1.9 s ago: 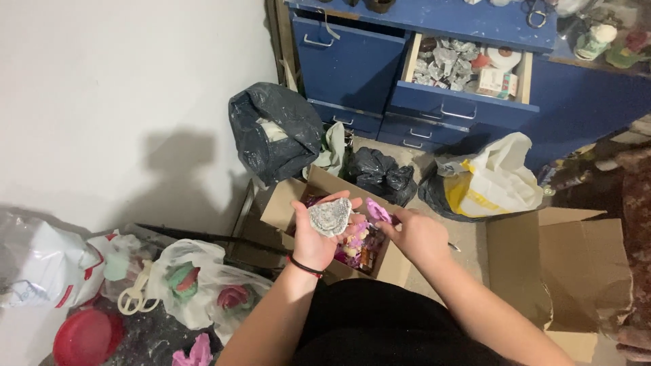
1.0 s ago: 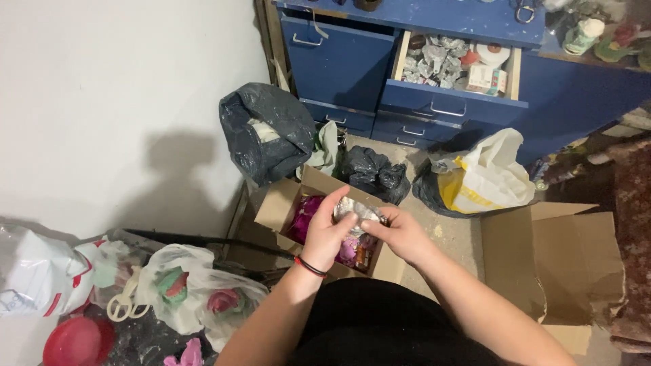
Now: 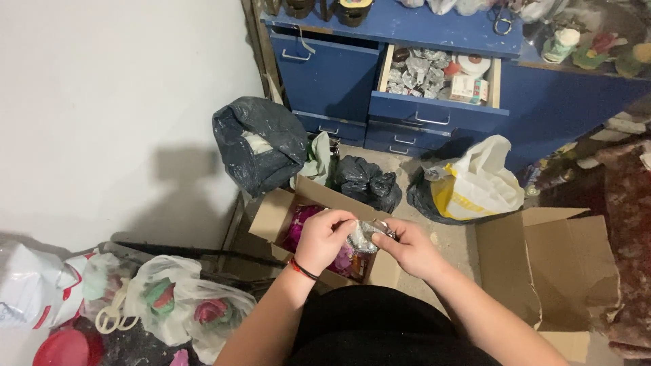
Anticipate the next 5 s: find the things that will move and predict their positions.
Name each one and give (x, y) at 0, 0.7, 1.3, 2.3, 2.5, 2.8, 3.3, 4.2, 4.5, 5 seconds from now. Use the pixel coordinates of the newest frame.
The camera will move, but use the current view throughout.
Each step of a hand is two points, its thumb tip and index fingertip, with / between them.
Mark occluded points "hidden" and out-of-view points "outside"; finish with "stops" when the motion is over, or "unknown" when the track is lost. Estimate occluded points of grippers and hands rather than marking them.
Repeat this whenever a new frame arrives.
full-palate metal dental impression tray: (366, 236) (397, 187) hidden hidden hidden hidden (435, 79) stops
U-shaped metal dental tray with pink impression material: (178, 360) (178, 360) (178, 360) (174, 357) (225, 335) (333, 288) (362, 236) (335, 234) (327, 226) (333, 237)
thin metal wax knife: (387, 230) (421, 191) (383, 205) (327, 288) (325, 303) (364, 273) (411, 221) (369, 240) (358, 234) (357, 238)
left hand: (357, 225)/(358, 221) (342, 228)/(347, 216) (358, 250)/(352, 238) (198, 360)/(171, 343) (255, 351)/(226, 316) (352, 303)/(329, 270) (361, 230)/(362, 222) (344, 239)/(342, 216) (331, 230)/(327, 206) (334, 218)/(346, 214)
right hand: (370, 233)/(375, 241) (414, 189)/(421, 203) (378, 199)/(385, 213) (328, 297)/(326, 290) (311, 316)/(306, 310) (349, 289)/(346, 291) (411, 224)/(409, 233) (372, 246)/(389, 252) (358, 239)/(368, 249) (358, 235)/(367, 245)

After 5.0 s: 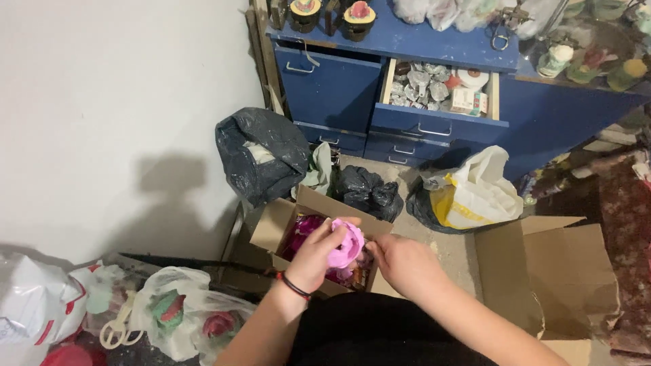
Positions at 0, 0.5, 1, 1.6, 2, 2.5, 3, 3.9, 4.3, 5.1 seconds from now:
U-shaped metal dental tray with pink impression material: (346, 244) (353, 250) (355, 255) (330, 229) (341, 233) (346, 240) (347, 236) (325, 212) (339, 216) (337, 224)
thin metal wax knife: (369, 245) (375, 244) (374, 249) (380, 225) (368, 218) (368, 236) (368, 245) (374, 219) (365, 218) (364, 241)
left hand: (347, 225)/(358, 222) (350, 234)/(360, 236) (342, 233)/(365, 239) (315, 211)/(341, 211) (342, 213)/(352, 227) (351, 221)/(347, 246) (337, 212)/(347, 235) (305, 201)/(331, 199) (334, 205)/(346, 210) (314, 211)/(347, 211)
right hand: (370, 242)/(379, 253) (363, 250)/(382, 262) (356, 254)/(372, 266) (376, 242)/(380, 227) (371, 224)/(371, 217) (371, 243)/(384, 244) (353, 252)/(378, 258) (364, 239)/(375, 222) (368, 226)/(377, 227) (343, 247)/(372, 257)

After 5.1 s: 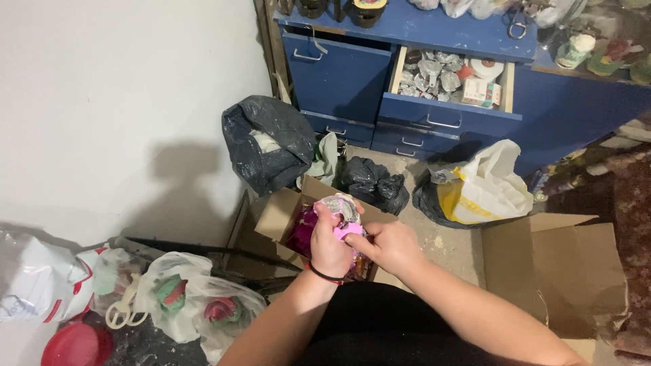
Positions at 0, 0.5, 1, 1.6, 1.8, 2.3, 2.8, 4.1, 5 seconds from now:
U-shaped metal dental tray with pink impression material: (341, 216) (320, 202) (333, 210) (334, 218) (324, 204) (325, 206) (327, 200) (335, 192) (339, 192)
thin metal wax knife: (367, 233) (374, 222) (387, 245) (386, 245) (386, 245) (385, 245) hidden hidden hidden
left hand: (318, 202)/(351, 202) (298, 192)/(324, 177) (333, 205)/(352, 197) (314, 211)/(342, 198) (304, 199)/(329, 183) (319, 202)/(336, 187) (316, 198)/(340, 182) (320, 192)/(342, 176) (340, 192)/(356, 177)
right hand: (346, 238)/(376, 249) (366, 231)/(381, 232) (358, 244)/(366, 243) (339, 246)/(361, 254) (350, 239)/(372, 242) (351, 235)/(364, 242) (356, 221)/(355, 220) (366, 223)/(368, 220) (371, 224)/(373, 225)

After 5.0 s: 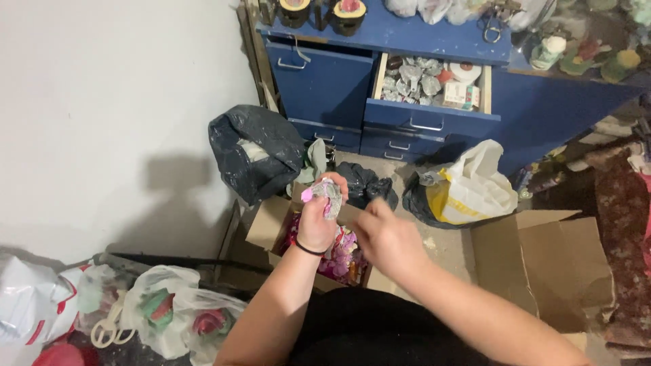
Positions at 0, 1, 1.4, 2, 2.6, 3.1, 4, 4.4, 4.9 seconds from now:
U-shaped metal dental tray with pink impression material: (324, 197) (352, 199) (350, 208) (331, 210) (332, 218) (334, 222) (336, 208) (339, 210) (344, 210)
thin metal wax knife: hidden hidden hidden (400, 197) (360, 216) (358, 230) (367, 214) hidden hidden
left hand: (325, 197)/(340, 182) (350, 205)/(346, 190) (344, 210)/(342, 192) (324, 210)/(320, 195) (331, 208)/(333, 196) (334, 212)/(337, 199) (330, 205)/(325, 192) (335, 208)/(326, 199) (341, 218)/(329, 205)
right hand: (357, 228)/(359, 229) (357, 212)/(363, 221) (353, 216)/(363, 211) (380, 189)/(383, 194) (352, 235)/(362, 215) (346, 249)/(370, 231) (352, 234)/(374, 222) (350, 233)/(373, 229) (353, 234)/(373, 233)

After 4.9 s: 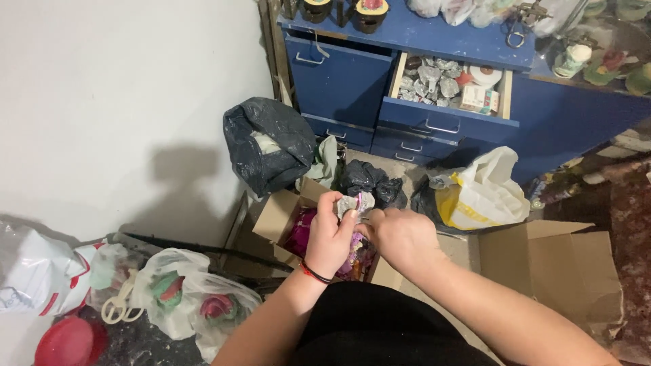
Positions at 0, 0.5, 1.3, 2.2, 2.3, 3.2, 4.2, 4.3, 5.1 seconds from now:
U-shaped metal dental tray with pink impression material: (355, 205) (356, 204) (356, 205) (356, 208) (354, 213) (339, 193) (357, 227) (357, 225) (368, 219)
thin metal wax knife: hidden hidden hidden (392, 205) (386, 208) (372, 214) hidden hidden (428, 216)
left hand: (352, 213)/(341, 199) (354, 212)/(345, 197) (352, 213)/(349, 195) (352, 209)/(354, 189) (350, 211)/(354, 190) (334, 198)/(331, 182) (362, 213)/(362, 211) (360, 208)/(359, 206) (362, 210)/(368, 204)
right hand: (363, 230)/(383, 230) (362, 227)/(388, 225) (366, 227)/(393, 215) (375, 219)/(381, 210) (371, 237)/(385, 210) (366, 217)/(389, 226) (364, 246)/(386, 226) (364, 238)/(390, 228) (366, 263)/(388, 223)

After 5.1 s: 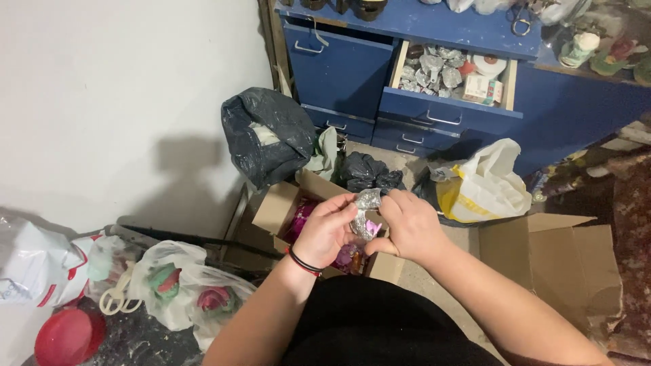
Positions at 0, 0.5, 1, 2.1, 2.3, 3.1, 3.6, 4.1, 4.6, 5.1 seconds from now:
U-shaped metal dental tray with pink impression material: (366, 212) (361, 218) (348, 204) (359, 218) (366, 231) (472, 63) (472, 63) (472, 63) (466, 65) (453, 72)
thin metal wax knife: (427, 210) (398, 219) (371, 227) (403, 224) (407, 230) (429, 201) (388, 211) (435, 136) (476, 69) hidden
left hand: (360, 204)/(366, 197) (353, 210)/(356, 199) (338, 197)/(345, 184) (363, 228)/(363, 202) (361, 233)/(360, 214) (364, 242)/(365, 237) (365, 244)/(357, 235) (348, 241)/(334, 227) (405, 185)/(391, 176) (417, 164)/(401, 160)
right hand: (363, 257)/(386, 217) (354, 245)/(376, 245) (355, 247)/(376, 224) (379, 212)/(376, 209) (384, 221)/(386, 226) (410, 169)/(402, 194) (399, 220)/(386, 215) (469, 98)/(472, 95) (471, 76)/(470, 83) (461, 116)/(441, 124)

